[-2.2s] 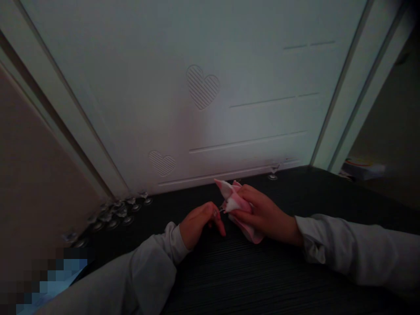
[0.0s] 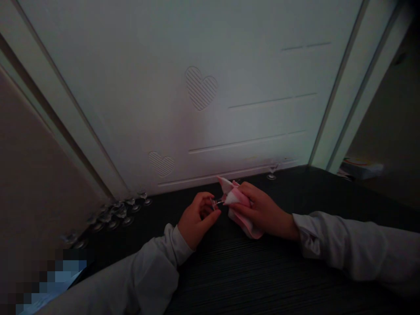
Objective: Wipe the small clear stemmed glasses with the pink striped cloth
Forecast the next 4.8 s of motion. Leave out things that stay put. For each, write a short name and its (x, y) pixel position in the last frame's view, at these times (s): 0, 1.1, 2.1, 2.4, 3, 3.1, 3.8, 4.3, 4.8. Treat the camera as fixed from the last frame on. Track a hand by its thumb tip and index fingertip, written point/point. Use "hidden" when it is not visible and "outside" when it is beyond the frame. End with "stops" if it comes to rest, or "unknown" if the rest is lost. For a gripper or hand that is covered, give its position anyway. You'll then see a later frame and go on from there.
pink and white striped cloth: (238, 203) (237, 203) (237, 203) (237, 202) (236, 204) (236, 205) (227, 206) (227, 220) (228, 220)
small clear stemmed glass: (219, 202) (220, 204) (220, 206) (220, 203) (218, 197) (218, 198) (222, 218) (225, 234) (230, 238)
left hand: (221, 213)/(215, 198) (215, 201)/(216, 218) (222, 212)/(216, 216) (215, 203)/(218, 219) (212, 198)/(217, 206) (211, 198)/(216, 206) (216, 206)/(220, 217) (222, 219)/(230, 225) (226, 223)/(231, 230)
right hand: (232, 205)/(231, 202) (234, 210)/(230, 207) (233, 207)/(232, 202) (232, 209)/(229, 203) (237, 195)/(234, 199) (236, 196)/(231, 194) (238, 235)/(216, 212) (235, 239)/(220, 223) (233, 237)/(223, 228)

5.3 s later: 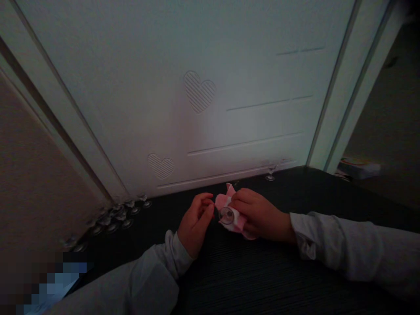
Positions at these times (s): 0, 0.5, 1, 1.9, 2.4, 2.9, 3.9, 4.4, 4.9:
pink and white striped cloth: (231, 213) (231, 212) (233, 204) (236, 206) (235, 208) (235, 208) (232, 210) stops
small clear stemmed glass: (226, 215) (218, 213) (212, 206) (218, 212) (220, 216) (221, 216) (217, 210) (222, 216) (221, 215)
left hand: (212, 206)/(214, 198) (225, 221)/(222, 209) (213, 205)/(210, 200) (222, 222)/(220, 208) (226, 228)/(222, 213) (225, 229)/(223, 213) (218, 213)/(219, 207) (225, 225)/(224, 210) (226, 225)/(224, 207)
right hand: (234, 222)/(230, 215) (234, 222)/(226, 208) (230, 213)/(223, 198) (232, 210)/(227, 206) (234, 209)/(234, 211) (236, 209)/(233, 206) (232, 219)/(222, 209) (230, 219)/(228, 214) (233, 222)/(223, 219)

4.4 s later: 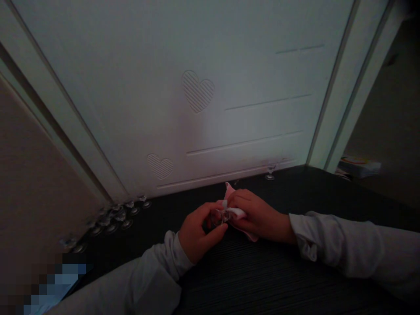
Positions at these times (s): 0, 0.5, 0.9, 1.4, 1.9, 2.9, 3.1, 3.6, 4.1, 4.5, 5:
small clear stemmed glass: (221, 216) (221, 215) (218, 208) (217, 208) (215, 207) (214, 211) stops
left hand: (224, 225)/(223, 210) (225, 226)/(223, 207) (220, 215)/(218, 205) (221, 215)/(216, 205) (223, 217)/(214, 205) (222, 218)/(216, 206) (222, 216)/(215, 205) (227, 223)/(220, 206) (226, 220)/(217, 209) (225, 220)/(217, 207) (220, 220)/(215, 203)
right hand: (230, 219)/(227, 215) (232, 222)/(223, 219) (233, 214)/(222, 208) (233, 219)/(226, 206) (237, 219)/(224, 210) (236, 221)/(225, 210) (239, 211)/(228, 216) (230, 222)/(221, 208) (228, 222)/(219, 212) (228, 222)/(223, 216) (229, 215)/(228, 215)

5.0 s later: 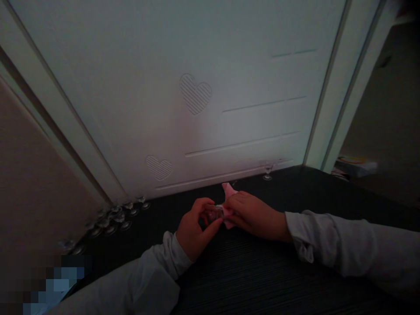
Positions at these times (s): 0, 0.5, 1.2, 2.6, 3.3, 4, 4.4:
pink and white striped cloth: (228, 205) (228, 202) (227, 200) (230, 203) (231, 206) (234, 215) (233, 211)
small clear stemmed glass: (215, 214) (220, 221) (229, 233) (220, 217) (219, 216) (226, 220) (224, 219)
left hand: (219, 221)/(214, 204) (221, 228)/(229, 215) (228, 241)/(236, 226) (223, 229)/(223, 211) (219, 226)/(222, 210) (215, 230)/(231, 234) (217, 228)/(230, 231)
right hand: (228, 216)/(228, 216) (229, 212)/(220, 205) (230, 215)/(235, 217) (231, 217)/(222, 213) (233, 211)/(225, 211) (227, 207)/(225, 205) (225, 206)/(230, 219)

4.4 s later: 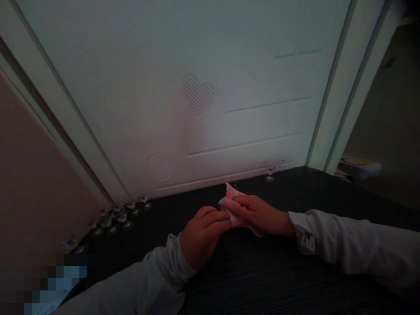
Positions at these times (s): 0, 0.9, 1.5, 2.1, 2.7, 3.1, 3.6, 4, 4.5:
pink and white striped cloth: (234, 210) (235, 211) (234, 209) (239, 212) (236, 215) (238, 218) (242, 218) (242, 221) (242, 222)
small clear stemmed glass: (226, 218) (221, 218) (220, 219) (214, 214) (218, 210) (219, 207) (219, 203) stops
left hand: (219, 227)/(232, 229) (224, 227)/(227, 214) (227, 228)/(228, 216) (221, 211)/(219, 215) (226, 217)/(225, 215) (223, 221)/(220, 205) (218, 213)/(216, 206) (217, 216)/(216, 206) (218, 219)/(222, 210)
right hand: (227, 205)/(231, 218) (228, 204)/(234, 217) (227, 209)/(235, 220) (236, 191)/(231, 204) (230, 211)/(222, 206) (233, 201)/(227, 201) (234, 194)/(227, 196) (236, 196)/(233, 199) (232, 200)/(229, 204)

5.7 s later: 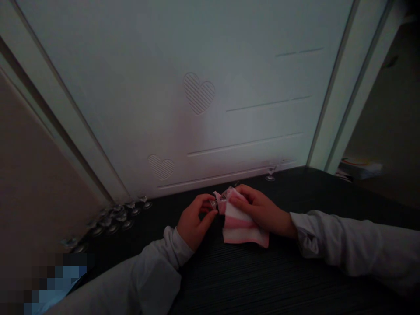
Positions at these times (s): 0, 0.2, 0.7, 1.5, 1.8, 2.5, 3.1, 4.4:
left hand: (216, 212)/(216, 201) (215, 210)/(214, 198) (212, 204)/(217, 202) (219, 212)/(215, 203) (213, 203)/(216, 212) (220, 213)/(213, 198) (212, 202)/(215, 210) (210, 199)/(214, 214)
right hand: (231, 199)/(229, 200) (231, 200)/(229, 200) (231, 207)/(230, 207) (231, 204)/(228, 203) (230, 208)/(226, 205) (231, 202)/(231, 203) (231, 206)/(229, 207) (230, 208)/(227, 208)

